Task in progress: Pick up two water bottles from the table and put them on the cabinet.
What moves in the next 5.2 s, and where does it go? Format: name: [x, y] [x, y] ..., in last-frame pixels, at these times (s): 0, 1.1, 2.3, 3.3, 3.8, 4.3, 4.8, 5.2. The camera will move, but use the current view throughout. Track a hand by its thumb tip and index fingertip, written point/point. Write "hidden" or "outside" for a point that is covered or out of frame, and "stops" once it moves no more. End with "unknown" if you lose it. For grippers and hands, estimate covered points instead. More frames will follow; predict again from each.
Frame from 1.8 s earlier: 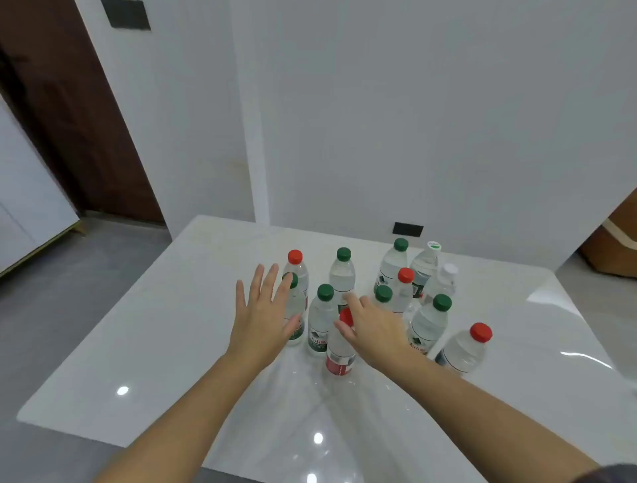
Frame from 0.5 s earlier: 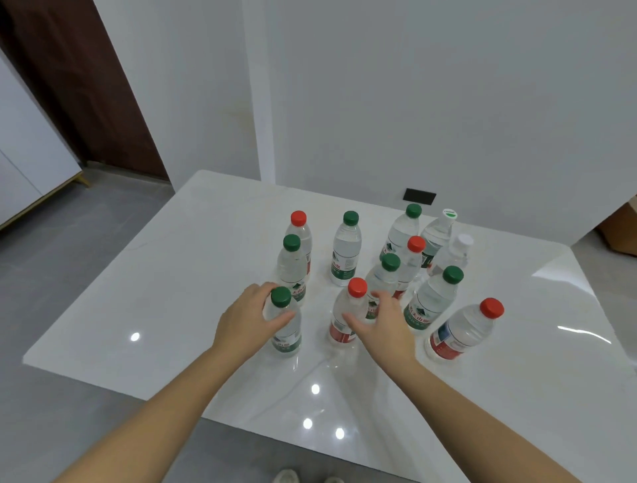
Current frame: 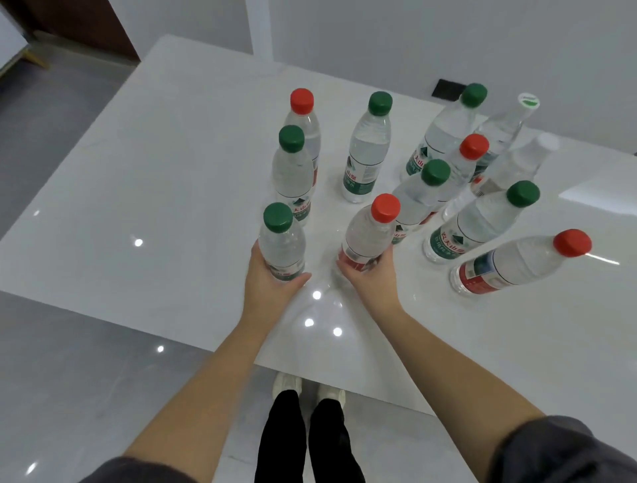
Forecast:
green-capped water bottle: [283, 244] outside hidden hidden hidden outside outside outside
red-capped water bottle: [366, 237] hidden hidden hidden outside outside outside outside
left hand: [310, 275]/[276, 240] [95, 89]/outside unknown
right hand: [337, 261]/[367, 236] [198, 69]/outside unknown

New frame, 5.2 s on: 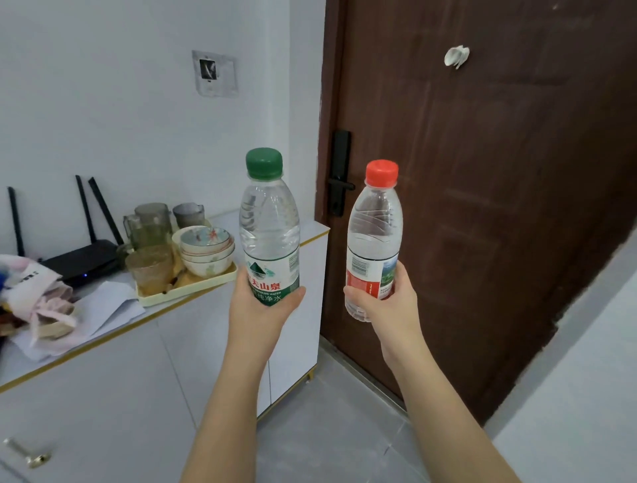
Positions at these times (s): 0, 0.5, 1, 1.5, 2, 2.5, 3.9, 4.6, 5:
green-capped water bottle: [270, 232] [292, 190] [284, 195] [269, 205] [269, 205] [261, 190] [255, 182] stops
red-capped water bottle: [373, 241] [358, 193] [332, 193] [302, 196] [293, 196] [280, 186] [271, 178] stops
left hand: [305, 289]/[272, 256] [323, 224]/[302, 208] [309, 214]/[294, 205] [285, 220]/[270, 213] [285, 222]/[271, 214] [275, 207]/[262, 201] [265, 199]/[256, 196] [281, 214]/[258, 209] [312, 248]/[286, 255]
right hand: [344, 287]/[372, 253] [345, 224]/[360, 201] [325, 216]/[332, 197] [296, 215]/[302, 201] [290, 216]/[294, 202] [281, 207]/[287, 199] [275, 198]/[279, 198] [287, 217]/[285, 203] [309, 239]/[290, 229]

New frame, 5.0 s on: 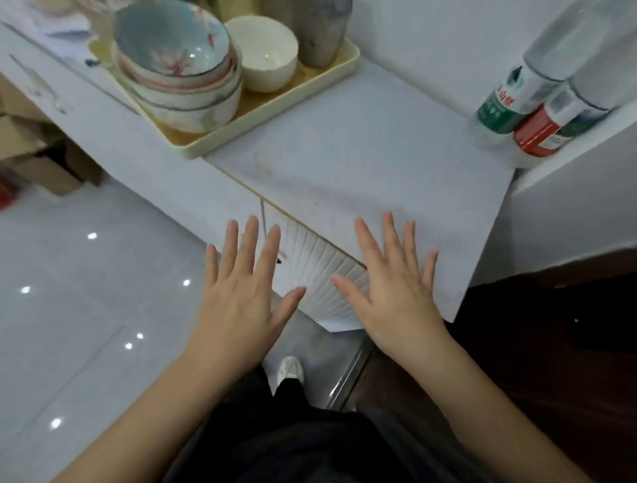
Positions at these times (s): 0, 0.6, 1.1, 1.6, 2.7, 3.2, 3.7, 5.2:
left hand: [302, 284]/[272, 227] [101, 476]/[46, 462] outside outside unknown
right hand: [334, 268]/[361, 210] [121, 450]/[107, 392] outside outside unknown

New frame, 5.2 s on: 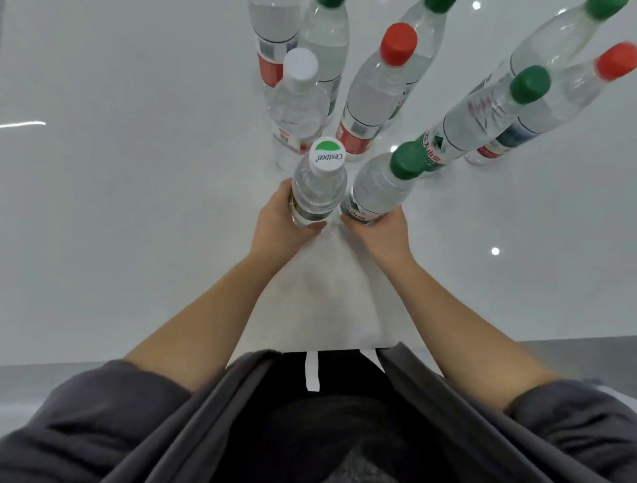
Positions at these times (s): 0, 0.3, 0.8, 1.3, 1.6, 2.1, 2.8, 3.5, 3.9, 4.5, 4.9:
white-capped water bottle with dark green label: [318, 186] [318, 219] [342, 246] [460, 369] outside outside hidden hidden hidden hidden hidden
green-capped water bottle: [379, 185] [381, 222] [392, 258] [454, 366] [508, 469] outside outside hidden hidden hidden hidden
left hand: [327, 222]/[306, 183] [323, 250]/[311, 207] [338, 273]/[337, 235] [414, 364]/[434, 335] [472, 466]/[490, 437] outside outside unknown
right hand: [342, 213]/[363, 193] [341, 243]/[360, 230] [353, 268]/[372, 261] [417, 360]/[431, 357] [473, 455]/[489, 456] outside outside unknown

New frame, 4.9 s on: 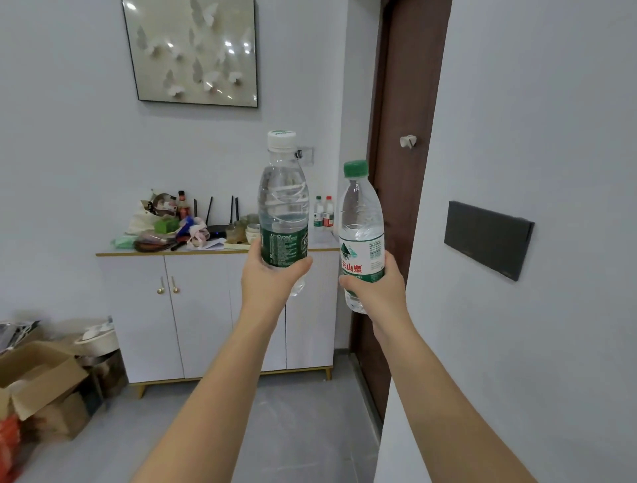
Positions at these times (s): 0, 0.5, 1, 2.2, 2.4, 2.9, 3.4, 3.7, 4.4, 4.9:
white-capped water bottle with dark green label: [284, 212] [284, 216] [290, 203] [292, 210] [296, 213] [299, 220] [302, 223] [302, 221] [301, 215] [298, 213]
green-capped water bottle: [360, 237] [343, 225] [338, 214] [319, 210] [321, 213] [321, 219] [318, 220] [318, 220] [312, 215] [309, 212]
left hand: [311, 259]/[286, 238] [303, 246]/[284, 229] [306, 224]/[292, 214] [300, 223]/[293, 216] [304, 225]/[296, 219] [307, 230]/[299, 225] [309, 233]/[302, 227] [307, 234]/[302, 225] [305, 226]/[300, 222] [302, 223]/[296, 221]
right hand: [339, 278]/[363, 247] [328, 254]/[346, 232] [327, 236]/[339, 220] [310, 226]/[320, 215] [314, 227]/[323, 218] [314, 233]/[321, 226] [312, 235]/[319, 227] [314, 236]/[320, 229] [310, 228]/[315, 228] [308, 225]/[314, 228]

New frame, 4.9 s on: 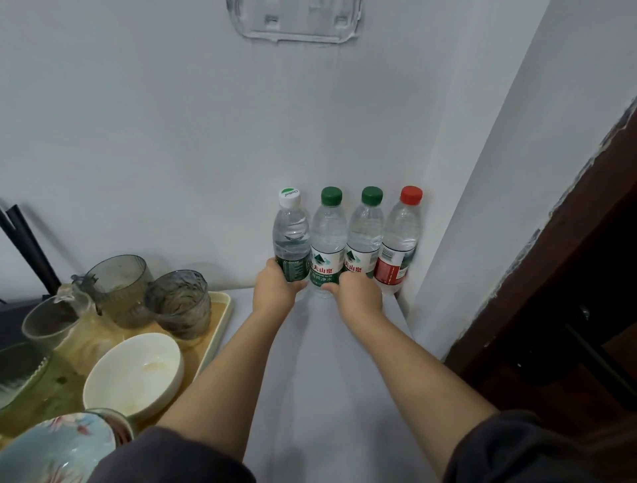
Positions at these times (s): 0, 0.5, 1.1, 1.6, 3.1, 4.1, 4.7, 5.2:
left hand: [306, 282]/[285, 269] [304, 279]/[283, 276] [312, 282]/[274, 271] [347, 348]/[310, 305] unknown
right hand: [326, 283]/[345, 287] [326, 280]/[349, 292] [331, 294]/[353, 289] [383, 343]/[401, 298] unknown

